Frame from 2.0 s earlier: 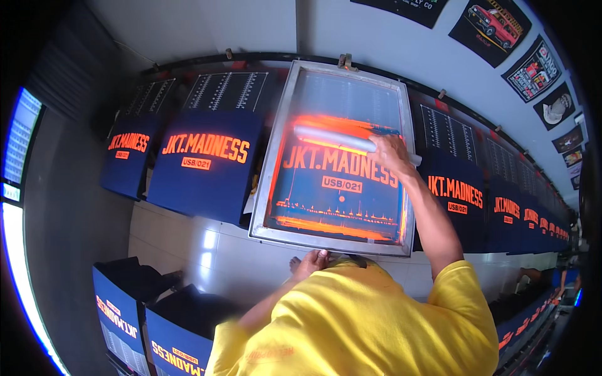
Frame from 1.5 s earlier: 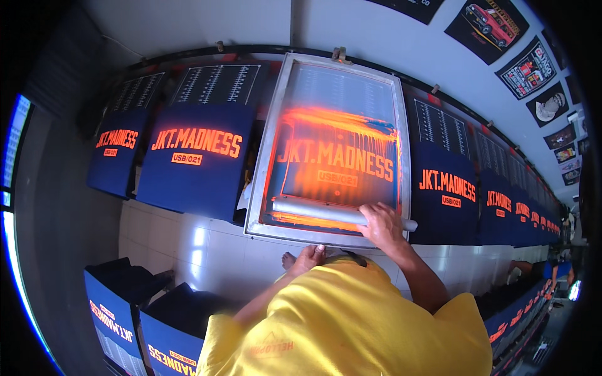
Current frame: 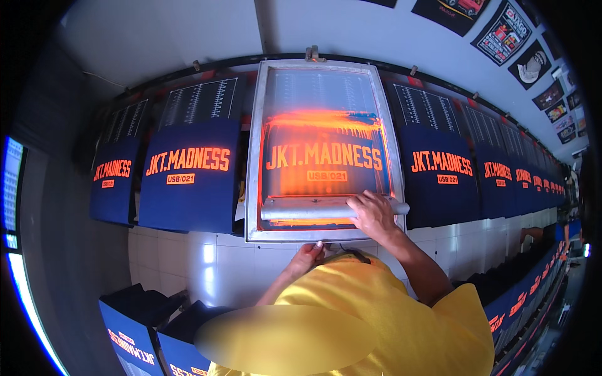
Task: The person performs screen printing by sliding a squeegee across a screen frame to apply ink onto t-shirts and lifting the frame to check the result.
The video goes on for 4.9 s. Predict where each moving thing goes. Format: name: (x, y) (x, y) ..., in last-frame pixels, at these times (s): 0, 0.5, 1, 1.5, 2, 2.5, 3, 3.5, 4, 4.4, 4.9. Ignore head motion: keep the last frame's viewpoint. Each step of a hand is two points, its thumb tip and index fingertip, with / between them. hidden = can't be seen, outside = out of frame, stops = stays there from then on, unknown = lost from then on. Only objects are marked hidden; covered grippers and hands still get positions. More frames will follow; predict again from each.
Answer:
metal-handled squeegee: (333, 209) (331, 224) (335, 229) (340, 229) (340, 229) (341, 226) (343, 199) (342, 215) (344, 214) (342, 169) (341, 122)
left hand: (322, 240)/(323, 254) (325, 243)/(326, 254) (330, 258)/(329, 253) (251, 212)/(250, 206) (251, 207)/(248, 202) (285, 243)/(289, 226) (287, 205)/(292, 199) (286, 223)/(295, 209) (290, 212)/(300, 199) (290, 160)/(299, 151) (295, 117)/(299, 112)
right hand: (353, 218)/(353, 206) (357, 230)/(355, 218) (354, 245)/(361, 222) (414, 200)/(413, 195) (414, 196)/(413, 192) (400, 236)/(402, 211) (403, 206)/(405, 198) (397, 223)/(399, 215) (403, 211)/(401, 203) (398, 160)/(394, 155) (394, 119)/(392, 116)

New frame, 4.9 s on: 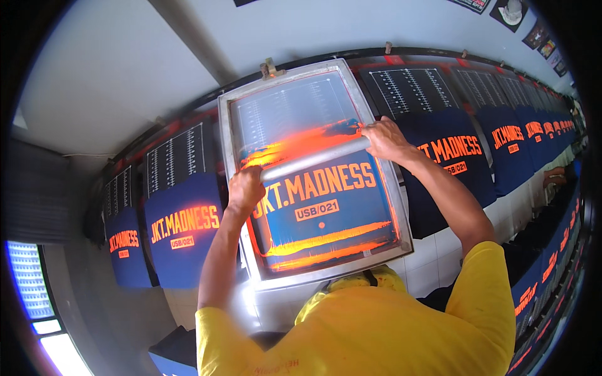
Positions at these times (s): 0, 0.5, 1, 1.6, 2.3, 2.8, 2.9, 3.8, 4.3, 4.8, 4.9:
metal-handled squeegee: (313, 159) (320, 228) (319, 244) (297, 166) (302, 186) (330, 269) (331, 270) (331, 267) (331, 267) (287, 277) (264, 286)
aluminium screen printing frame: (309, 170) (309, 170) (309, 170) (309, 170) (309, 170) (309, 170) (309, 170) (309, 170) (311, 167) (262, 180) (244, 192)
left hand: (257, 180)/(259, 171) (255, 263)/(260, 254) (253, 269)/(258, 257) (236, 183)/(239, 179) (224, 227)/(229, 218) (264, 306)/(269, 298) (267, 310)/(272, 300) (248, 270)/(247, 271) (253, 266)/(258, 267) (198, 285)/(205, 289) (176, 294)/(183, 299)
right hand: (373, 143)/(370, 140) (380, 229)/(376, 220) (372, 238)/(367, 234) (353, 152)/(353, 151) (383, 188)/(379, 183) (388, 285)/(384, 281) (383, 290)/(383, 283) (415, 223)/(415, 215) (421, 213)/(420, 208) (361, 229)/(358, 233) (326, 246)/(325, 249)

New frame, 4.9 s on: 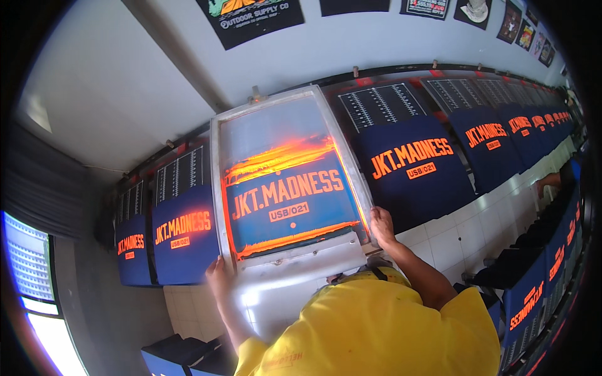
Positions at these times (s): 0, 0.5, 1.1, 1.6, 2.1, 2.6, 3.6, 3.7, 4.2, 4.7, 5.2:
metal-handled squeegee: (303, 265) (311, 261) (382, 241) (377, 238) (374, 241) (374, 241) (374, 241) (374, 241) (374, 241) (365, 239) (362, 236)
aluminium screen printing frame: (287, 180) (290, 176) (367, 159) (361, 159) (360, 165) (355, 167) (360, 161) (359, 162) (354, 198) (331, 219) (348, 190)
left hand: (219, 258)/(225, 265) (221, 258)/(228, 265) (311, 230)/(310, 234) (309, 233)/(309, 236) (302, 240)/(302, 243) (294, 242)/(296, 247) (301, 233)/(301, 238) (301, 234)/(301, 238) (293, 264)/(293, 267) (341, 315)/(344, 316) (368, 272)/(374, 273)
right hand: (372, 207)/(370, 214) (380, 211)/(377, 213) (454, 188)/(452, 192) (447, 187)/(445, 192) (447, 194)/(443, 197) (444, 196)/(441, 196) (443, 189)/(442, 189) (443, 190)/(442, 189) (447, 212)/(444, 204) (389, 288)/(377, 273) (385, 254)/(380, 246)

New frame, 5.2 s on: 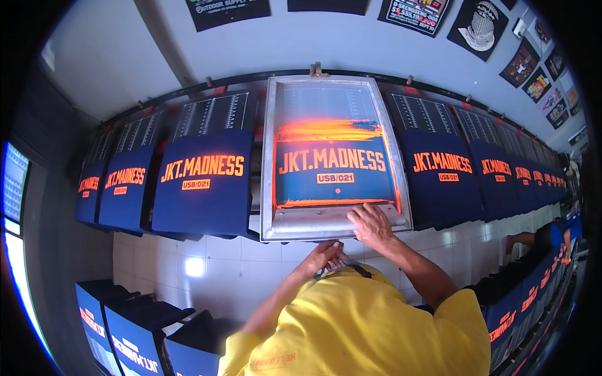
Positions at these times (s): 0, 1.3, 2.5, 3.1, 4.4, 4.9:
metal-handled squeegee: (334, 222) (337, 123) (344, 125) (345, 169) (343, 226) (344, 233)
aluminium screen printing frame: (330, 153) (335, 137) (334, 142) (338, 145) stops
left hand: (338, 243)/(343, 248) (339, 226)/(346, 239) stops
right hand: (357, 227)/(353, 216) (362, 117)/(362, 108) (371, 125)/(372, 115) (374, 163)/(376, 152) (372, 213)/(370, 209) (374, 220)/(373, 212)

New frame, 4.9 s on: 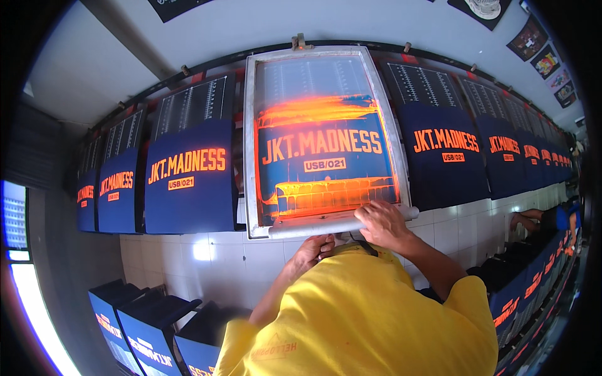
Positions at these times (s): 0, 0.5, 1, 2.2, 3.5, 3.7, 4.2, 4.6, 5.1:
metal-handled squeegee: (339, 223) (340, 203) (344, 209) (336, 224) (347, 220) (350, 218) (351, 186) (341, 123) (337, 104)
aluminium screen printing frame: (322, 137) (321, 140) (328, 138) (322, 141) (326, 137) (329, 134) (331, 133) (332, 126) (330, 117)
left hand: (327, 228)/(327, 242) (328, 232)/(327, 245) (331, 233)/(337, 246) (330, 237)/(334, 248) (332, 234)/(331, 240) (334, 233)/(332, 238) (336, 234)/(334, 239) (339, 227)/(340, 239) (340, 219)/(341, 232)
right hand: (364, 225)/(362, 216) (363, 205)/(362, 198) (367, 211)/(364, 203) (357, 227)/(353, 221) (369, 220)/(367, 215) (369, 218)/(369, 214) (372, 187)/(370, 183) (359, 124)/(356, 120) (351, 107)/(347, 99)

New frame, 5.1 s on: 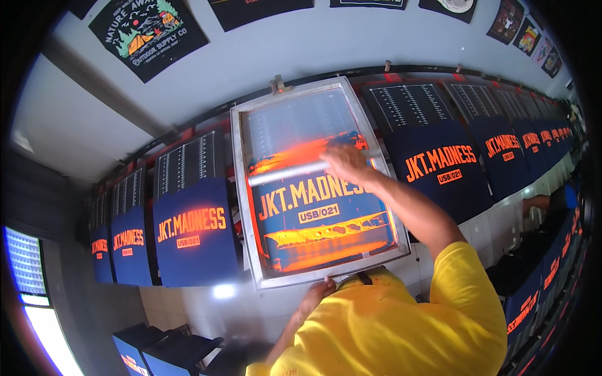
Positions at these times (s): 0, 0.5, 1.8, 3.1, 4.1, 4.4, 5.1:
metal-handled squeegee: (315, 166) (309, 174) (331, 255) (339, 266) (310, 169) (307, 158) (313, 261)
left hand: (330, 276)/(332, 287) (325, 283)/(327, 295) (324, 279)/(325, 286) (288, 281)/(291, 273) (262, 184)/(268, 177) (260, 176)/(263, 171) (263, 273)/(268, 261)
right hand: (330, 166)/(325, 158) (329, 177)/(324, 166) (351, 256)/(347, 249) (391, 255)/(389, 251) (355, 159)/(354, 154) (354, 145)/(351, 142) (370, 252)/(366, 248)

